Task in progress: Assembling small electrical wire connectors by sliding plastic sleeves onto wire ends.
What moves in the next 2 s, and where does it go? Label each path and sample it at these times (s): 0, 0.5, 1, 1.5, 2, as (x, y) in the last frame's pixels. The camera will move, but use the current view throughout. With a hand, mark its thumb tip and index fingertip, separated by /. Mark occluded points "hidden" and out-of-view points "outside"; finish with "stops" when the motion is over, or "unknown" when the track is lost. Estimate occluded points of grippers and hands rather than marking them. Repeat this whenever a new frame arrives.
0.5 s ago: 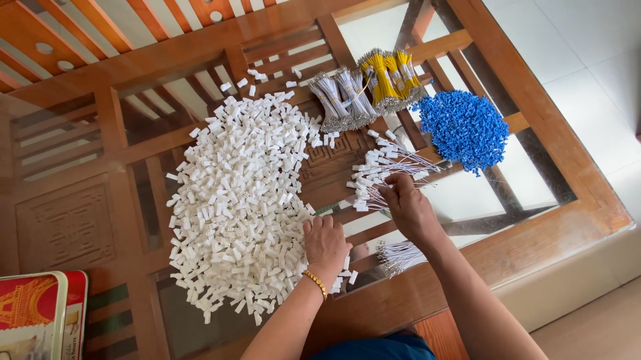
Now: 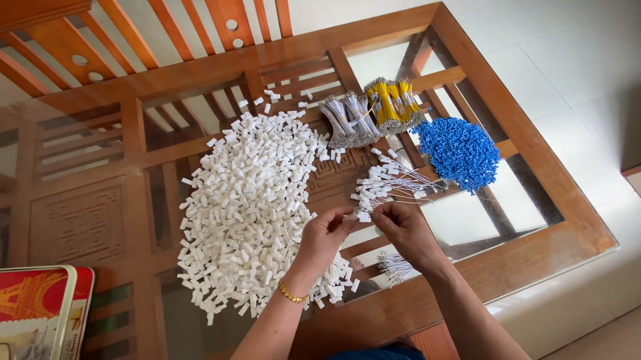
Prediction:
left hand: (357, 222)/(355, 216) (355, 216)/(358, 216) (344, 208)/(353, 203) (347, 210)/(353, 204) (351, 214)/(355, 208)

